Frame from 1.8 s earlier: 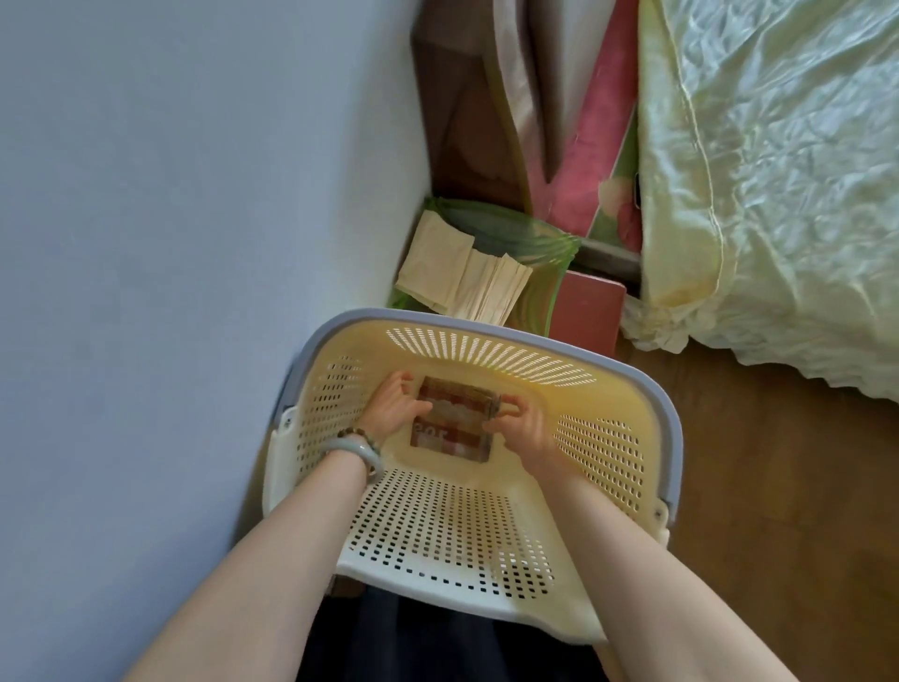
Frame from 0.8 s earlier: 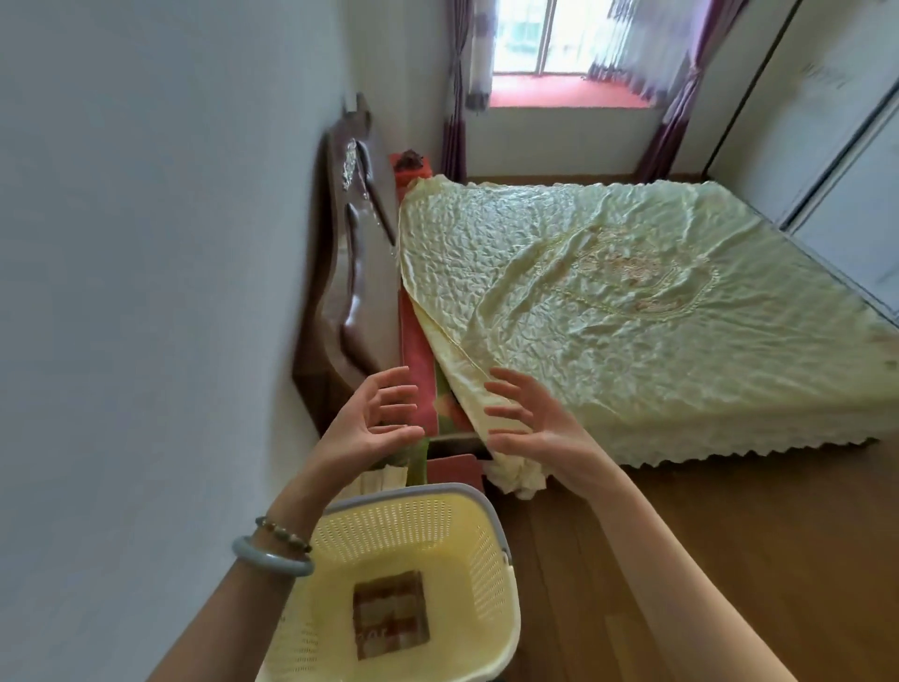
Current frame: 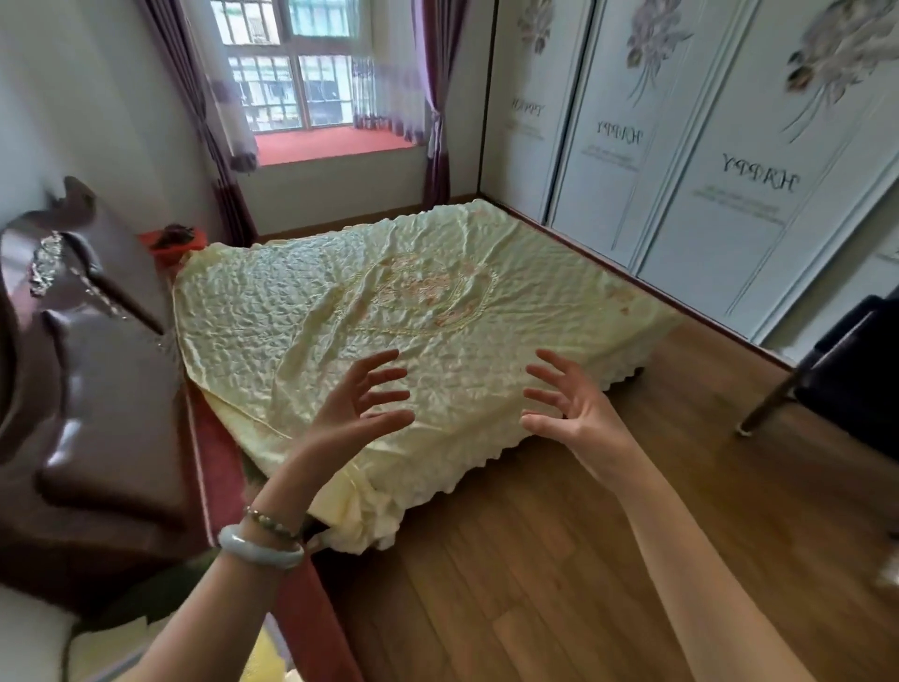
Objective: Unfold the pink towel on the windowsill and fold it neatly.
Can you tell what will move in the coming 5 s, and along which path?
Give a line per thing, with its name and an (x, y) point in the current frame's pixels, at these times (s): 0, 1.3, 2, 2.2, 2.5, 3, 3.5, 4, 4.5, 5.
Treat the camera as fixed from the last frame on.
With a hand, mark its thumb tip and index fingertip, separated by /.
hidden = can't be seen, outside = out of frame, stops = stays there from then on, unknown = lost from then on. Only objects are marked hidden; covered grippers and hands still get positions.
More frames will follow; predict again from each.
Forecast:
left hand: (417, 419)/(400, 354) outside outside outside outside unknown
right hand: (518, 418)/(534, 350) outside outside outside unknown

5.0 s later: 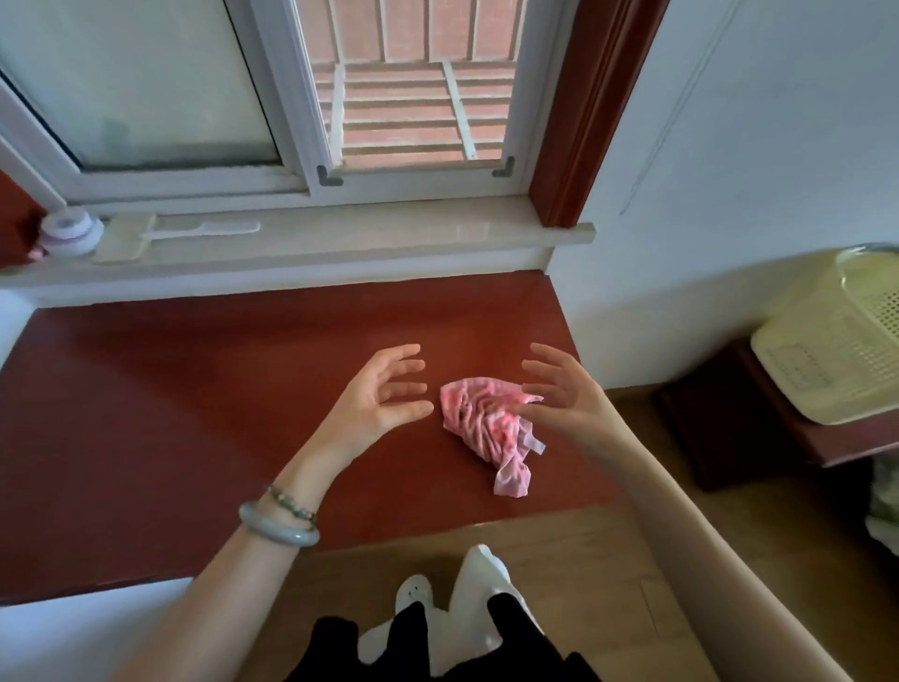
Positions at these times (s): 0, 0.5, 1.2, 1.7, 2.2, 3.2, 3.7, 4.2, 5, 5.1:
pink floral towel: (490, 426) (490, 426) (494, 424) (494, 415) (447, 339) (402, 399) (416, 429) (417, 410) stops
left hand: (436, 409)/(422, 351) (499, 428)/(487, 396) (514, 469)/(495, 460) (441, 436)/(438, 437) (344, 332)/(345, 326) (318, 447)/(326, 440) (338, 504)/(346, 498) (347, 387)/(347, 384) (355, 389)/(357, 376) (356, 384)/(357, 377)
right hand: (515, 412)/(529, 346) (552, 399)/(542, 357) (540, 387)/(527, 389) (533, 328)/(527, 327) (522, 251)/(512, 243) (501, 410)/(488, 405) (509, 480)/(501, 480) (491, 380)/(486, 374) (480, 386)/(472, 374) (479, 381)/(474, 373)

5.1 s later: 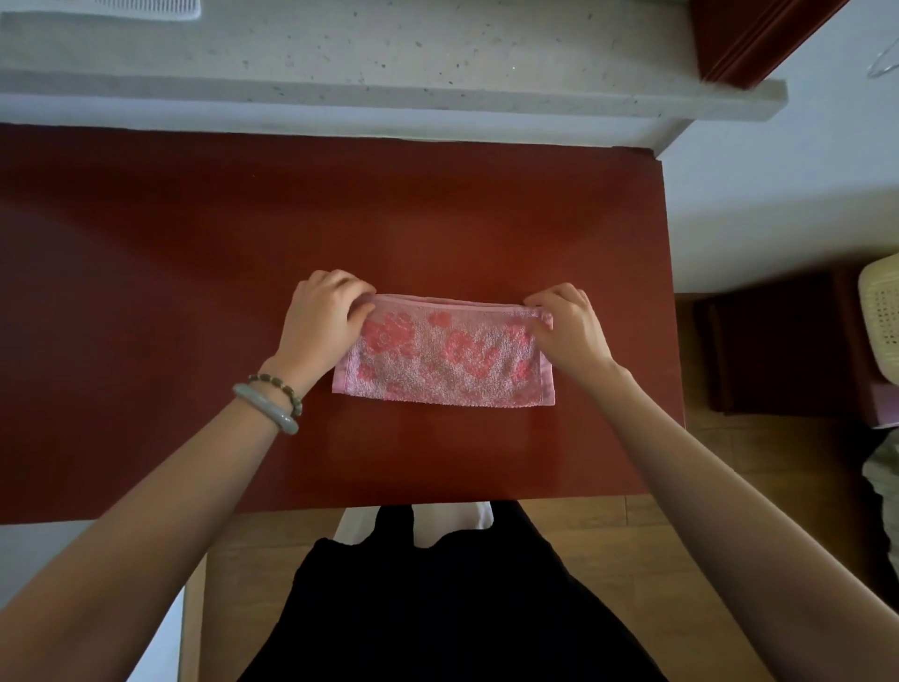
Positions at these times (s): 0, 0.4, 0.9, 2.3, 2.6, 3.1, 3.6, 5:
pink floral towel: (445, 352) (444, 352) (451, 356) (448, 348) (443, 348) (437, 346) (439, 346) (491, 346)
left hand: (366, 305)/(367, 292) (372, 303)/(375, 289) (415, 308)/(414, 306) (396, 367)/(380, 312) (364, 345)/(329, 309) (346, 349)/(352, 342) (366, 329)/(363, 315) (531, 346)/(534, 305)
right hand: (534, 319)/(528, 304) (532, 310)/(520, 292) (491, 308)/(482, 309) (517, 374)/(538, 316) (474, 361)/(486, 313) (435, 373)/(452, 307) (440, 392)/(450, 303) (543, 389)/(553, 310)

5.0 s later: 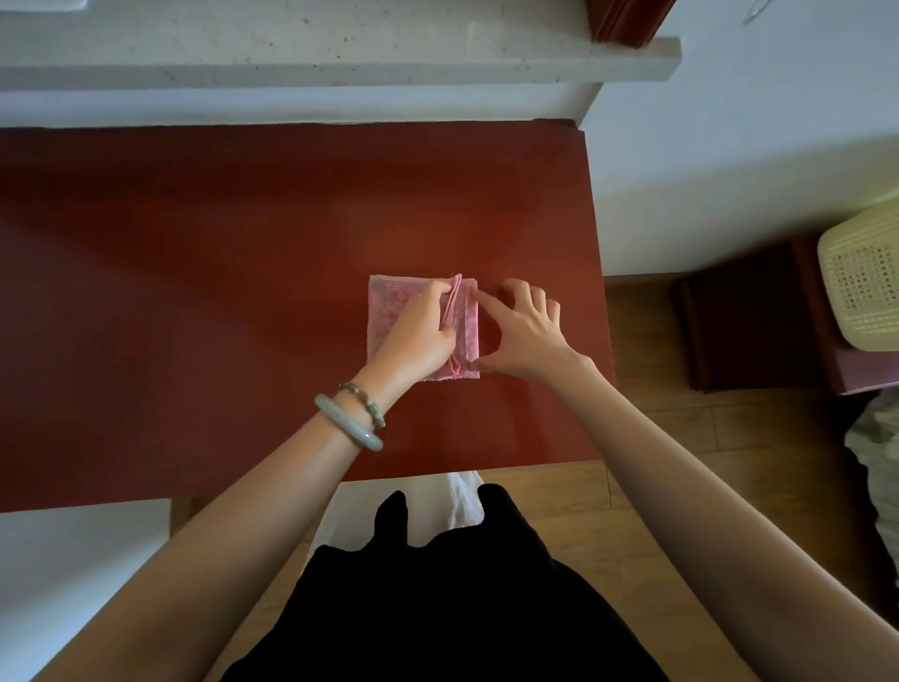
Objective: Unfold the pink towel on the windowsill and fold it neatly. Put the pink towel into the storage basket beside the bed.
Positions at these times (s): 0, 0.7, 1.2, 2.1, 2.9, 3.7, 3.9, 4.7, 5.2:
pink floral towel: (410, 321) (422, 322) (427, 331) (425, 331) (427, 336) (525, 369) (599, 413) outside outside
left hand: (449, 318)/(453, 279) (464, 328)/(462, 293) (405, 382)/(388, 280) (416, 344)/(369, 280) (422, 303)/(422, 301) (505, 306)/(523, 303) (581, 359)/(597, 353) outside outside
right hand: (467, 362)/(475, 284) (475, 350)/(485, 280) (467, 381)/(472, 283) (452, 347)/(461, 288) (456, 338)/(486, 289) (564, 383)/(570, 350) (651, 434)/(654, 395) outside outside

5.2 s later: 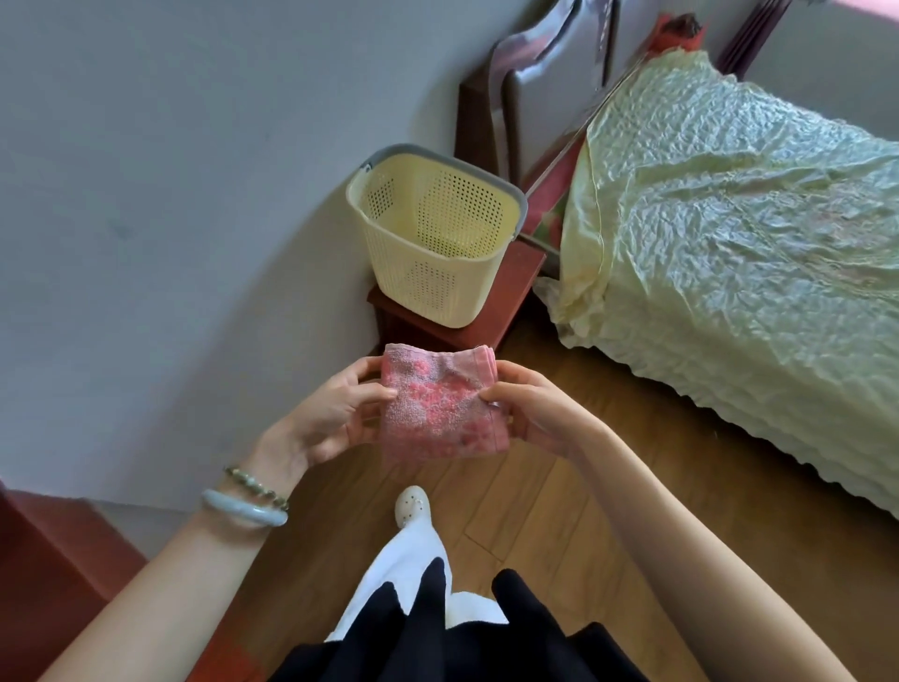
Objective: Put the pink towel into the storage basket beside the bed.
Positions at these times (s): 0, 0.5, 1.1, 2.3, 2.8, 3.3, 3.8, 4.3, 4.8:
pink floral towel: (441, 402) (423, 261) (438, 174) (430, 261) (429, 278) stops
left hand: (400, 391)/(406, 361) (387, 252)/(393, 233) (412, 166)/(417, 151) (410, 250)/(421, 246) (412, 266)/(411, 259) (409, 288)/(429, 256) (409, 277)/(425, 249) (424, 208)/(437, 197) (483, 73)/(507, 40)
right hand: (477, 393)/(464, 371) (452, 257)/(445, 245) (462, 177)/(457, 165) (446, 269)/(449, 267) (443, 285)/(451, 285) (445, 295)/(454, 278) (435, 276)/(455, 257) (437, 190)/(451, 175) (509, 78)/(548, 40)

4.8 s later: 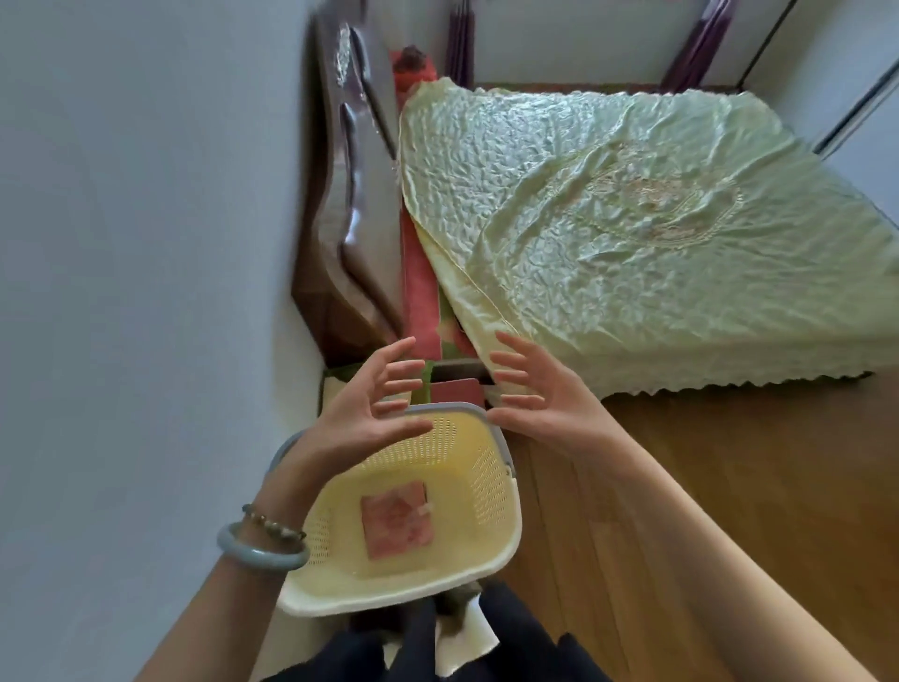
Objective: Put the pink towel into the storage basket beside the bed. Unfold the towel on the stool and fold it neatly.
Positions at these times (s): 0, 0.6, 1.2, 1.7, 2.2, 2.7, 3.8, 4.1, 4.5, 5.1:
left hand: (438, 425)/(420, 338) (868, 394)/(869, 272) outside outside outside outside outside outside outside outside
right hand: (482, 413)/(492, 327) outside outside outside outside outside outside outside outside outside

